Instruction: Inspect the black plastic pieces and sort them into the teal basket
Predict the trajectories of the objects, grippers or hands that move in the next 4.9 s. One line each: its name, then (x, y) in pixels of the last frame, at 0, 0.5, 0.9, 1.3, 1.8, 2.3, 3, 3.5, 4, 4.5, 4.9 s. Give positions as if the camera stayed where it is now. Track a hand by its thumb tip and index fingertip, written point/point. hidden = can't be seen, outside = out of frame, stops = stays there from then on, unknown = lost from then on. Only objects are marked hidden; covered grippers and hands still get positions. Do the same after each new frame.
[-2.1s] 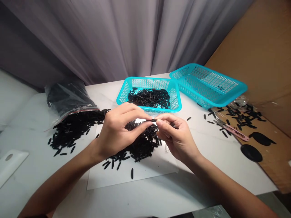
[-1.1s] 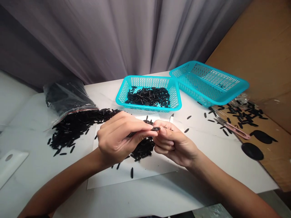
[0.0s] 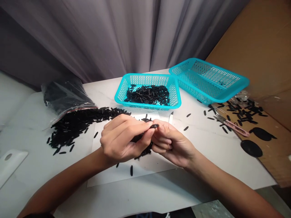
small black plastic piece: (154, 126) (153, 125) (153, 125) (151, 114) hidden hidden hidden hidden hidden hidden hidden
small black plastic piece: hidden hidden hidden hidden hidden (147, 120) (150, 115) (149, 115) (151, 115) (154, 115) (152, 115)
handful of black plastic pieces: hidden hidden hidden hidden (157, 131) (154, 132) (162, 130) (165, 133) (167, 132) (167, 132) hidden
left hand: (152, 127)/(152, 125) (152, 126)/(151, 127) (149, 128)/(149, 126) (146, 119)/(147, 119) (154, 130)/(157, 124) (148, 117)/(151, 115) (150, 117)/(147, 106) (148, 119)/(147, 105) (149, 117)/(144, 103) (142, 105)/(137, 99) (147, 112)/(150, 108)
right hand: (157, 125)/(156, 132) (154, 124)/(156, 133) (154, 125)/(157, 134) (151, 123)/(151, 129) (157, 111)/(150, 122) (148, 116)/(145, 121) (151, 118)/(154, 126) (150, 121)/(153, 122) (153, 115)/(155, 125) (156, 112)/(160, 127) (153, 116)/(158, 124)

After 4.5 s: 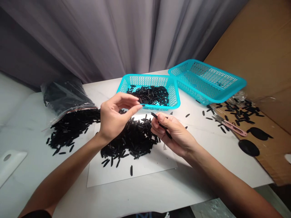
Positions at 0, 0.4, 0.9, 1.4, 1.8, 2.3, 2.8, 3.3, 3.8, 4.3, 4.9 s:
small black plastic piece: (154, 115) (151, 115) (151, 117) (151, 116) (153, 119) (155, 88) hidden hidden hidden hidden hidden
handful of black plastic pieces: (166, 131) hidden hidden hidden hidden hidden (150, 125) (151, 127) (160, 120) (163, 120) (163, 128)
left hand: (142, 105)/(137, 99) (147, 112)/(150, 107) (146, 117)/(148, 116) (144, 113)/(145, 113) (142, 110)/(143, 111) (142, 109)/(143, 110) (145, 118)/(146, 116) (144, 123)/(145, 124) (143, 117)/(143, 119) (144, 118)/(143, 120) (146, 117)/(146, 119)
right hand: (156, 112)/(160, 126) (153, 116)/(157, 123) (151, 120)/(152, 119) (151, 120)/(153, 119) (150, 122)/(154, 120) (156, 94)/(157, 91) (142, 127)/(142, 129) (145, 120)/(144, 119) (149, 119)/(148, 120) (151, 117)/(152, 124) (154, 115)/(150, 125)

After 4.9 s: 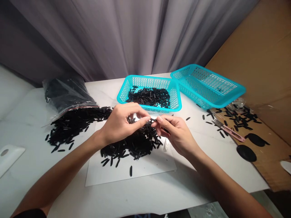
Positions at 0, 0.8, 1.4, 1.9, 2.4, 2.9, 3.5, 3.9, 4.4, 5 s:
handful of black plastic pieces: (165, 130) hidden hidden hidden hidden (160, 122) (165, 123) (166, 122) (165, 124) (163, 127)
left hand: (150, 118)/(149, 121) (150, 117)/(151, 116) (150, 120)/(150, 121) (151, 118)/(149, 116) (151, 119)/(150, 117) (148, 111)/(149, 103) (147, 116)/(149, 117) (149, 117)/(150, 116) (150, 118)/(150, 117) (135, 97)/(136, 98)
right hand: (157, 117)/(152, 127) (153, 120)/(148, 118) (152, 120)/(150, 124) (154, 121)/(151, 120) (154, 121)/(152, 120) (154, 123)/(147, 114) (153, 119)/(151, 120) (154, 120)/(151, 120) (155, 119)/(151, 122) (155, 116)/(150, 119)

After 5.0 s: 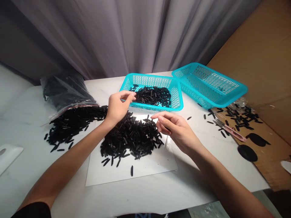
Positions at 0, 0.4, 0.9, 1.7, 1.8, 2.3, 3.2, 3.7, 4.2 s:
handful of black plastic pieces: (165, 127) (163, 128) (159, 126) (159, 128) (161, 127) (160, 126) (158, 125) (155, 127) hidden
left hand: (136, 96)/(136, 97) (134, 115)/(134, 116) (138, 119)/(139, 119) (147, 118)/(149, 115) (149, 118)/(150, 116) (151, 121)/(152, 117) (150, 110)/(153, 102) (149, 129)/(152, 127) (146, 127)/(147, 127)
right hand: (157, 116)/(151, 119) (155, 117)/(150, 119) (154, 126)/(149, 118) (152, 122)/(149, 119) (152, 123)/(150, 118) (155, 122)/(156, 118) (158, 129)/(150, 114) (156, 136)/(146, 118) (146, 128)/(143, 124)

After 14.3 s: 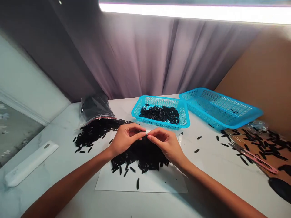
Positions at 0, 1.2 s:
left hand: (146, 134)/(145, 131) (144, 140)/(146, 138)
right hand: (148, 135)/(147, 137) (150, 141)/(150, 140)

